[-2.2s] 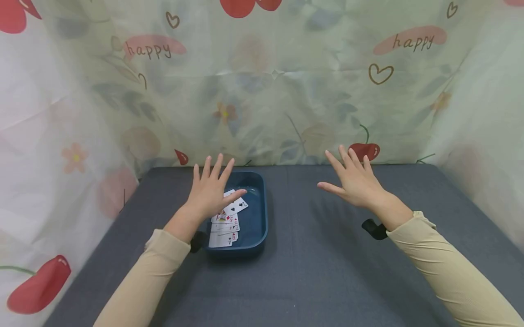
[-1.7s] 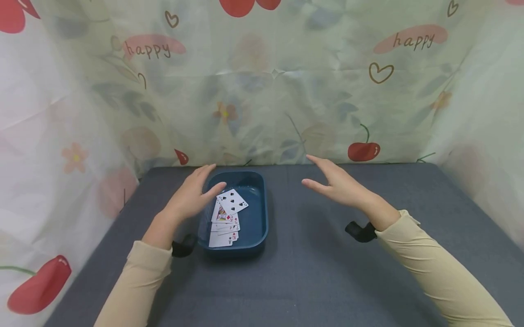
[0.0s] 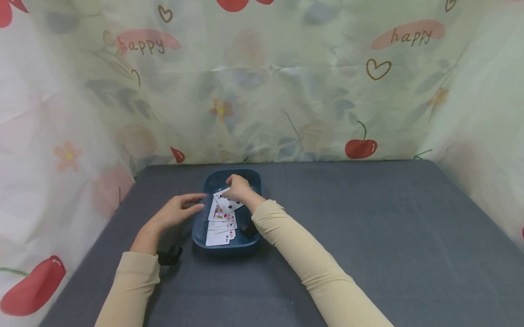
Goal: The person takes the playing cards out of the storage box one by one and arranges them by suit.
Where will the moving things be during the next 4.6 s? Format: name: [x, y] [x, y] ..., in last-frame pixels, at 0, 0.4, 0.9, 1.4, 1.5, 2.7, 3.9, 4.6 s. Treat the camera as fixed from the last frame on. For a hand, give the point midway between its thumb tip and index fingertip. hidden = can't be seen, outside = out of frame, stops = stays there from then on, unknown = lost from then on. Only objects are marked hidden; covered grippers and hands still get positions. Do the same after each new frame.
five of spades card: [228, 201] [227, 199] [227, 200] [223, 200] [222, 197] [289, 174] [297, 183] [298, 184]
right hand: [226, 188] [233, 195] [235, 197] [232, 195] [231, 189] [298, 170] [305, 180] [275, 172]

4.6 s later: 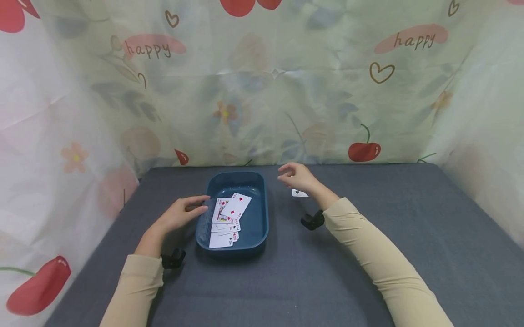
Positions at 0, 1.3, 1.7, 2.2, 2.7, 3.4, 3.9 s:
two of diamonds card: [236, 205] [236, 205] [234, 206] [232, 208] [231, 209] [231, 196] [254, 181]
right hand: [278, 174] [234, 192] [237, 199] [236, 203] [236, 203] [235, 188] [256, 172]

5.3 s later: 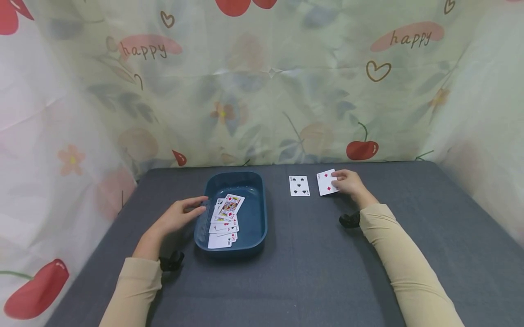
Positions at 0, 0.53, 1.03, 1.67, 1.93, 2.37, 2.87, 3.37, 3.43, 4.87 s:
right hand: [330, 178] [329, 180] [328, 180] [324, 175] [304, 172] [272, 173] [246, 178] [228, 180] [226, 181] [230, 200]

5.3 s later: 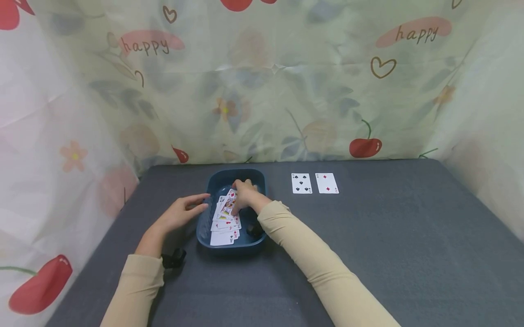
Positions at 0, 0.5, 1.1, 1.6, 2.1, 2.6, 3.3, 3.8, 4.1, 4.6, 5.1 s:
king of diamonds card: [230, 203] [230, 195] [241, 179] [275, 173] [314, 184] [336, 200] [335, 208] stops
right hand: [233, 198] [232, 185] [244, 166] [278, 162] [317, 174] [337, 190] [336, 199] [336, 199] [334, 195] [309, 187] [268, 181]

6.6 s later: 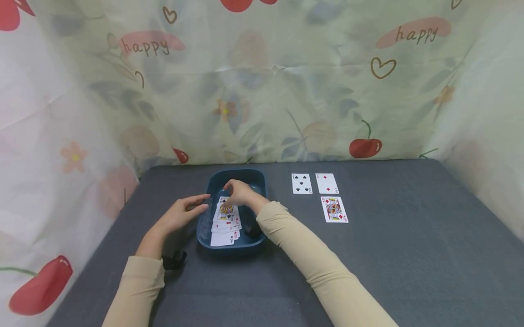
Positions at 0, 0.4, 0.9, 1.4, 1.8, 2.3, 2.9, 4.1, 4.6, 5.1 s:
king of spades card: [226, 209] [226, 209] [225, 207] [228, 197] [238, 188] [274, 188] [307, 200] [307, 209] stops
right hand: [226, 196] [228, 200] [229, 198] [229, 183] [240, 176] [275, 175] [307, 186] [310, 198] [310, 197] [303, 193]

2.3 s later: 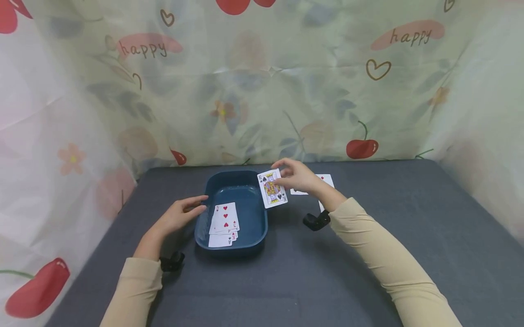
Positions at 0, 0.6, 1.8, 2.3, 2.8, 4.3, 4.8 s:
king of spades card: [272, 188] [304, 200] [305, 210] stops
right hand: [272, 176] [305, 187] [307, 199] [307, 197] [300, 194] [219, 187] [222, 197]

